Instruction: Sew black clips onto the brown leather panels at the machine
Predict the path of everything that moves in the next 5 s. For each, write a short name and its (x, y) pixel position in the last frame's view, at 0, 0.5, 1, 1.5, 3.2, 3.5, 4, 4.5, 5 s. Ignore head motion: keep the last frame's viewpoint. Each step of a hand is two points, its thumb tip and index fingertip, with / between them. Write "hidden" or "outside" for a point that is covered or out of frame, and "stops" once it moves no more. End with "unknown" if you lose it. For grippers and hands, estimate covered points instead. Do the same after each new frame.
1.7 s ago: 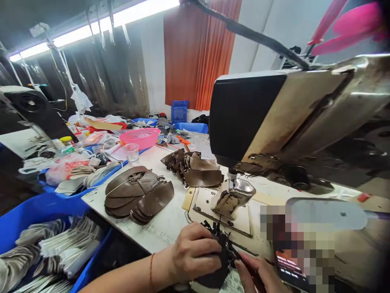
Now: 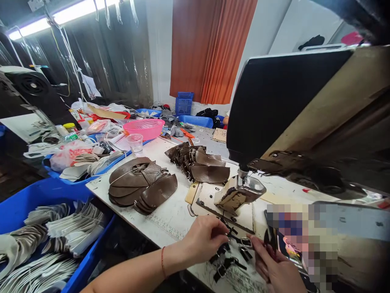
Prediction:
brown leather panel: (160, 191) (160, 191) (160, 191) (160, 191) (160, 191) (169, 183) (200, 248) (218, 268) (218, 260)
red thread snips: (271, 243) (248, 264) (257, 270) (261, 269) hidden hidden (271, 259) (268, 248) (266, 248)
black clip with metal ring: (230, 235) (234, 242) (239, 246) (239, 252) hidden hidden (242, 247) stops
left hand: (228, 240)/(230, 235) (242, 246)/(232, 242) (240, 248)/(238, 246) (244, 262)/(235, 251) (221, 244)/(225, 241) (174, 191)/(173, 181) (212, 213)/(212, 214) (233, 243)/(227, 255) (223, 230)/(228, 237)
right hand: (251, 239)/(249, 238) (249, 260)/(232, 245) (242, 255)/(239, 256) (240, 254)/(241, 266) unknown

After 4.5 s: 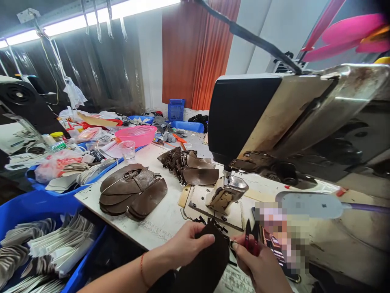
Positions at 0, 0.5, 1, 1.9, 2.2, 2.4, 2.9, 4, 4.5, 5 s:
brown leather panel: (206, 262) (206, 255) (204, 256) (208, 253) (208, 251) (209, 250) (200, 219) (219, 186) stops
red thread snips: (252, 240) (250, 241) (249, 241) (247, 239) (246, 238) (245, 236) (234, 220) (245, 199) stops
black clip with metal ring: (232, 243) (230, 242) (229, 244) (229, 245) (228, 243) (227, 241) (217, 209) (232, 177) stops
left hand: (219, 238)/(216, 251) (211, 227)/(216, 234) (223, 240)/(219, 237) (224, 247)/(221, 238) (223, 244)/(220, 236) (223, 243)/(218, 235) (215, 207)/(214, 202) (233, 180)/(231, 174) (238, 175)/(232, 171) (236, 177)/(232, 173)
right hand: (230, 239)/(232, 243) (229, 241)/(232, 244) (229, 242)/(231, 246) (228, 240)/(228, 241) (227, 239)/(228, 239) (226, 237)/(227, 238) (227, 214)/(219, 208) (240, 191)/(235, 183) unknown

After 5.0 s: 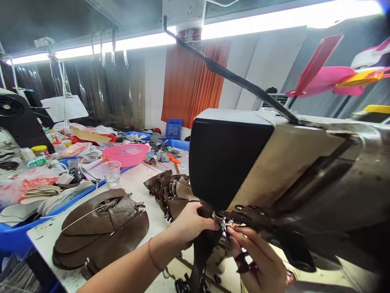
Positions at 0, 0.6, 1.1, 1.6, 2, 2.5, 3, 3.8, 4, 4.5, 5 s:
brown leather panel: (204, 244) outside outside outside outside outside outside outside outside outside outside
red thread snips: (243, 262) hidden hidden outside outside outside outside outside outside outside outside
black clip with metal ring: (222, 224) outside hidden hidden hidden hidden hidden hidden hidden hidden hidden
left hand: (227, 229)/(224, 219) outside outside outside outside outside outside outside outside outside outside

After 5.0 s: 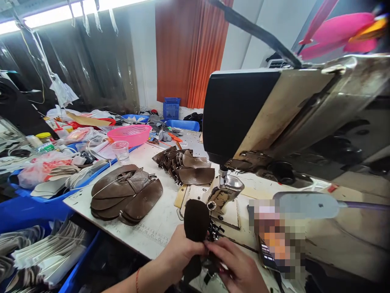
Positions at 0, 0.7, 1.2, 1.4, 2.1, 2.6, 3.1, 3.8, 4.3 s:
brown leather panel: (196, 232) (193, 239) (200, 243) (199, 239) (195, 232) (196, 230) (197, 227) (206, 182) (217, 177)
red thread snips: (225, 267) (230, 275) (246, 261) (239, 256) (253, 255) (247, 252) (244, 249) (235, 212) (240, 202)
black clip with metal ring: (207, 243) (210, 251) (227, 247) (220, 254) (223, 245) (219, 246) (217, 245) (220, 192) (229, 177)
left hand: (211, 253)/(210, 242) (208, 253)/(210, 238) (197, 218)/(209, 228) (197, 218)/(202, 222) (212, 246)/(207, 228) (216, 247)/(209, 222) (214, 245)/(210, 231) (219, 192)/(218, 187) (227, 181)/(227, 172)
right hand: (222, 261)/(203, 244) (226, 263)/(210, 255) (229, 250)/(230, 250) (223, 251)/(222, 252) (227, 245)/(228, 249) (223, 245)/(226, 252) (219, 242)/(222, 250) (236, 205)/(223, 197) (241, 195)/(230, 186)

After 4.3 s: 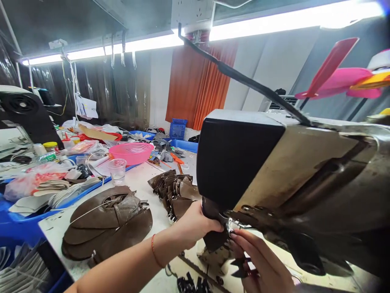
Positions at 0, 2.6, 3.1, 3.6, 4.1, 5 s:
brown leather panel: (213, 224) outside (187, 190) (192, 217) stops
brown leather panel: (125, 236) (125, 236) (125, 236) (139, 231) (132, 251) outside
red thread snips: (242, 267) hidden hidden outside outside outside
left hand: (225, 233)/(226, 219) outside (186, 200)/(183, 200) (151, 235)/(143, 215) (148, 233)/(144, 226) outside

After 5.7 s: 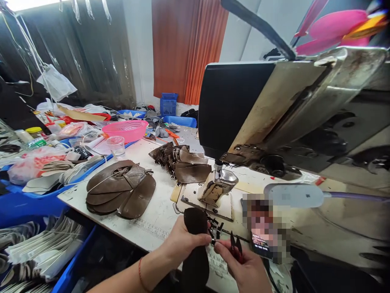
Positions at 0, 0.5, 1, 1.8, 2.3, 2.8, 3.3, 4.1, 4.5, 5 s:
brown leather panel: (196, 247) (199, 257) (192, 257) (192, 245) (196, 188) (207, 168) (207, 170) (223, 174) (220, 224) (190, 228)
red thread snips: (236, 248) (250, 243) (243, 233) (237, 224) (236, 194) (236, 192) (237, 191) (235, 191) (234, 228) (223, 221)
black clip with metal ring: (214, 242) (223, 239) (218, 236) (215, 229) (223, 179) (224, 170) (223, 171) (224, 171) (217, 200) (212, 202)
left hand: (214, 240)/(209, 228) (210, 230)/(210, 228) (210, 237)/(208, 236) (211, 231)/(209, 225) (219, 180)/(217, 178) (221, 173)/(221, 169) (222, 172)/(220, 167) (223, 172)/(223, 169) (211, 201)/(207, 199) (207, 207)/(204, 201)
right hand: (216, 242)/(215, 244) (228, 237)/(230, 244) (221, 231)/(222, 238) (217, 223)/(221, 230) (237, 189)/(224, 182) (232, 182)/(225, 177) (232, 183)/(226, 177) (230, 178)/(224, 174) (227, 228)/(230, 217) (218, 220)/(220, 215)

